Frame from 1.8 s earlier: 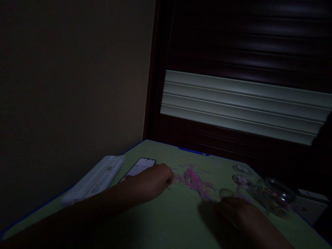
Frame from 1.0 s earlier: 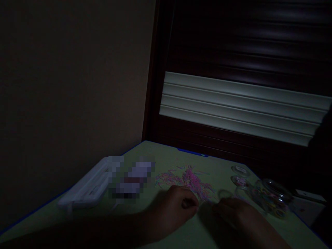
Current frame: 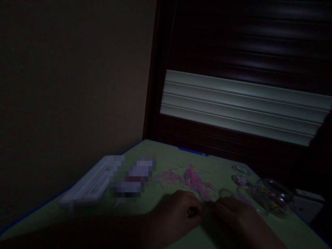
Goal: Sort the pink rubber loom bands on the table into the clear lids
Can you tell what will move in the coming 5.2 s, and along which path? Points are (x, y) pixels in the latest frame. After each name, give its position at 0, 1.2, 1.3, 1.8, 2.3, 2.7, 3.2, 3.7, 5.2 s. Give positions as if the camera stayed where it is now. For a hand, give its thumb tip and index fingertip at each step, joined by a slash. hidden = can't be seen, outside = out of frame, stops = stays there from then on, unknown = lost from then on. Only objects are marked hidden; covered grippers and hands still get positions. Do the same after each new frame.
small bunch of pink loom bands: (206, 205) (216, 198) (220, 192) hidden hidden hidden hidden hidden hidden
left hand: (199, 219)/(203, 220) (199, 219)/(202, 220) (199, 218)/(202, 220) (199, 219)/(202, 221) (199, 219)/(201, 221) (199, 219)/(201, 221) (199, 219)/(202, 222) (190, 209)/(191, 215) (168, 184)/(175, 187)
right hand: (221, 218)/(208, 215) (230, 206)/(222, 210) (235, 201)/(226, 201) (260, 202)/(248, 193) (260, 202)/(249, 196) (249, 199)/(240, 191) (224, 217)/(220, 223) (222, 215)/(216, 220) (221, 216)/(215, 220)

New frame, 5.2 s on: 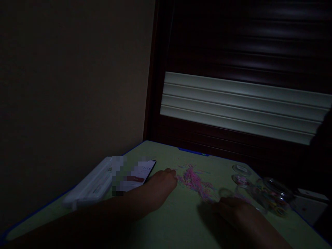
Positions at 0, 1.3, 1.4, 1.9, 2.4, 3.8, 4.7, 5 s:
small bunch of pink loom bands: hidden hidden (184, 193) (203, 205) (203, 210) (209, 203) (244, 185) hidden
left hand: (169, 184)/(175, 186) (177, 190)/(179, 195) (181, 194)/(183, 200) (198, 210)/(201, 212) (197, 215)/(201, 214) (198, 217)/(202, 218) stops
right hand: (221, 215)/(215, 219) (221, 214)/(217, 219) (221, 214)/(217, 220) (222, 216)/(217, 220) (213, 217)/(210, 220) (224, 213)/(215, 216) (257, 200)/(244, 186) (262, 202)/(248, 191)

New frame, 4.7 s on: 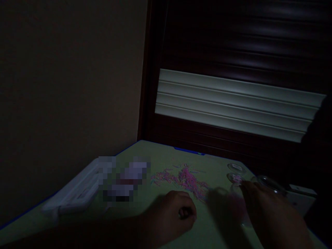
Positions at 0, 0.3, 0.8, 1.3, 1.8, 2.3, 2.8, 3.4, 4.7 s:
left hand: (192, 218)/(196, 221) (192, 219)/(196, 222) (192, 219)/(196, 222) (192, 220)/(197, 222) (192, 220)/(197, 223) (188, 213)/(193, 216) (169, 179)/(171, 185) (161, 177)/(163, 183) (164, 177)/(164, 181)
right hand: (252, 199)/(239, 185) (257, 201)/(243, 190) (255, 201)/(243, 196) (246, 200)/(232, 189) (220, 219)/(214, 223) (221, 217)/(215, 224) (218, 216)/(212, 222) (218, 217)/(213, 223) (216, 217)/(211, 222)

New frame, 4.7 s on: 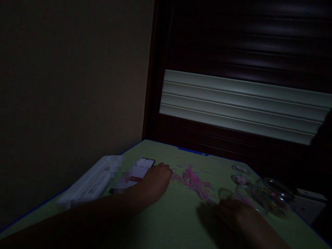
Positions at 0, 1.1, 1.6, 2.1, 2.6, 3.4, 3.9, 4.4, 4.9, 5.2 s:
small bunch of pink loom bands: hidden hidden hidden (204, 217) (204, 209) hidden hidden (210, 203) (228, 187) (242, 186)
left hand: (169, 176)/(169, 180) (173, 178)/(173, 182) (191, 206)/(192, 212) (198, 220)/(202, 224) (199, 221)/(203, 226) (200, 222)/(202, 227) (197, 220)/(201, 223) (198, 221)/(201, 225) stops
right hand: (220, 218)/(215, 222) (218, 219)/(216, 225) (221, 219)/(218, 225) (221, 219)/(213, 219) (218, 224)/(210, 223) (224, 227)/(212, 227) (226, 223)/(215, 224) (229, 221)/(216, 221) (246, 203)/(230, 193) (254, 201)/(242, 186)

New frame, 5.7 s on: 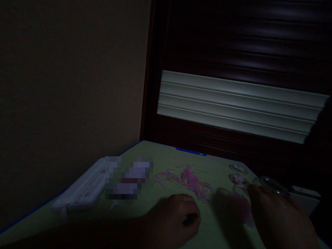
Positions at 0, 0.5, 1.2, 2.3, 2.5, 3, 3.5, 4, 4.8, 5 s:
left hand: (196, 221)/(199, 226) (196, 222)/(199, 227) (197, 222)/(199, 227) (162, 182)/(167, 187) (163, 179)/(168, 186) (159, 185)/(168, 190) (161, 186)/(167, 191) (175, 191)/(178, 195) (193, 205)/(195, 210) (193, 205)/(195, 208)
right hand: (263, 202)/(248, 192) (262, 202)/(248, 196) (227, 210)/(216, 211) (217, 219)/(214, 224) (217, 218)/(213, 223) (217, 218)/(214, 224) (216, 217)/(214, 223) (218, 218)/(214, 224) (219, 219)/(215, 225) (219, 219)/(216, 226)

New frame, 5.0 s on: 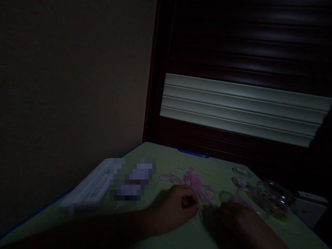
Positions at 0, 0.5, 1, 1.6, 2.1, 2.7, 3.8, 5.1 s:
small bunch of pastel loom bands: (200, 210) (204, 216) (206, 215) (208, 210) (231, 191) hidden hidden hidden
left hand: (196, 208)/(198, 211) (202, 213)/(204, 217) (203, 215)/(205, 220) (200, 215)/(203, 218) (198, 218)/(202, 221) (198, 218)/(202, 222) (198, 218)/(202, 223) (186, 194)/(188, 200)
right hand: (223, 223)/(220, 230) (212, 230)/(210, 230) (219, 225)/(214, 228) (224, 221)/(216, 223) (244, 204)/(232, 197) (268, 207)/(253, 198) (264, 207)/(251, 199) (223, 221)/(220, 229)

